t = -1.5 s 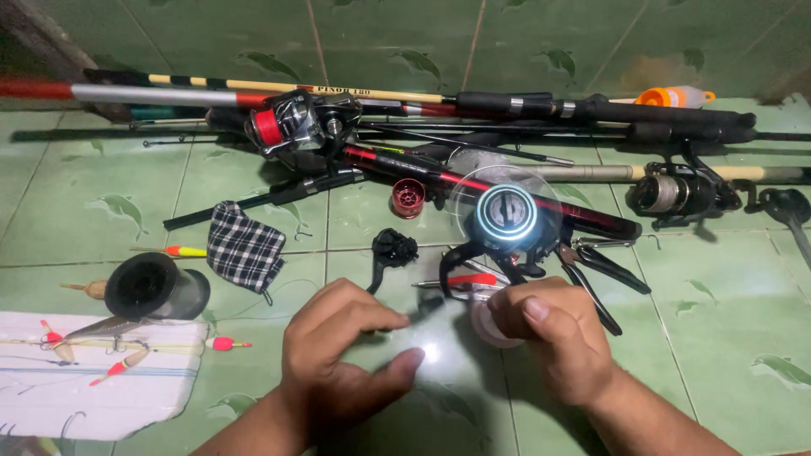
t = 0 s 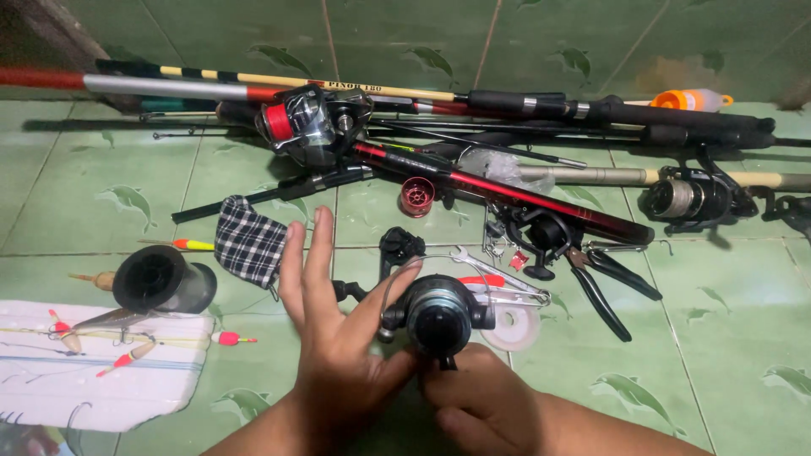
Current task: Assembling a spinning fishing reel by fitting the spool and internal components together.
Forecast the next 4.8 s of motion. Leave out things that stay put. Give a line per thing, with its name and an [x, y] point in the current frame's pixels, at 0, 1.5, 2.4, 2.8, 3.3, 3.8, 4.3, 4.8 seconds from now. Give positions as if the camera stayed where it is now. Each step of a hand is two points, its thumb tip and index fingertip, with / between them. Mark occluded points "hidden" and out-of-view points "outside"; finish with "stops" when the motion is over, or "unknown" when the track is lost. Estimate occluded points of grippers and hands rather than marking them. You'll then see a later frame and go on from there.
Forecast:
black and blue spinning reel: [435, 315] [443, 353] [426, 340] [418, 330] [421, 334] [438, 355] [443, 354] [479, 345]
left hand: [437, 325]/[416, 263] [464, 354]/[442, 306] [447, 341]/[431, 296] [441, 340]/[418, 287] [456, 348]/[429, 291] [454, 356]/[435, 317] [441, 338]/[431, 309] [459, 440]/[477, 295]
right hand: [444, 421]/[451, 422] [437, 419]/[454, 320] [423, 388]/[450, 343] [408, 374]/[411, 368] [431, 393]/[442, 303] [494, 307]/[503, 239] [440, 388]/[442, 306] [521, 350]/[469, 269]

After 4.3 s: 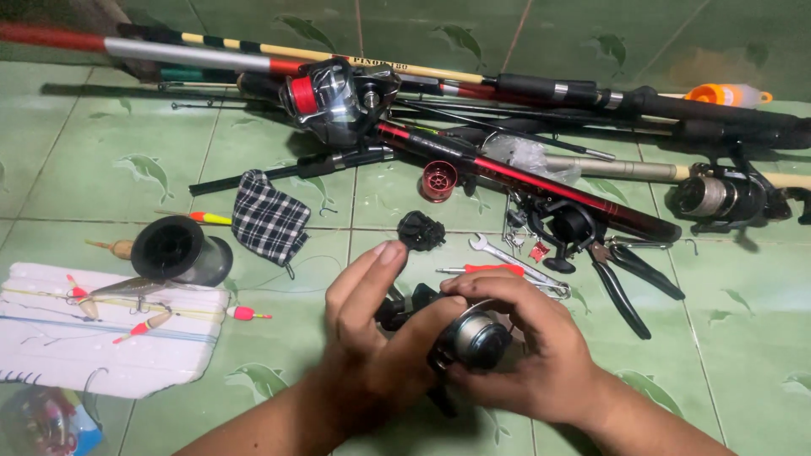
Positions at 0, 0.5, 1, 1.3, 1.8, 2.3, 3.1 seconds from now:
black and blue spinning reel: [461, 338] [503, 331] [504, 330] [479, 308] [478, 310] [457, 314] [422, 280]
left hand: [460, 322]/[454, 291] [480, 426]/[501, 280] [496, 440]/[502, 292] [489, 390]/[477, 268] [483, 394]/[477, 279] [440, 394]/[458, 275] [386, 310]/[426, 247]
right hand: [454, 372]/[463, 290] [548, 339]/[495, 253] [586, 353]/[489, 239] [605, 345]/[502, 236] [641, 395]/[489, 258] [522, 368]/[503, 258] [472, 331]/[517, 225]

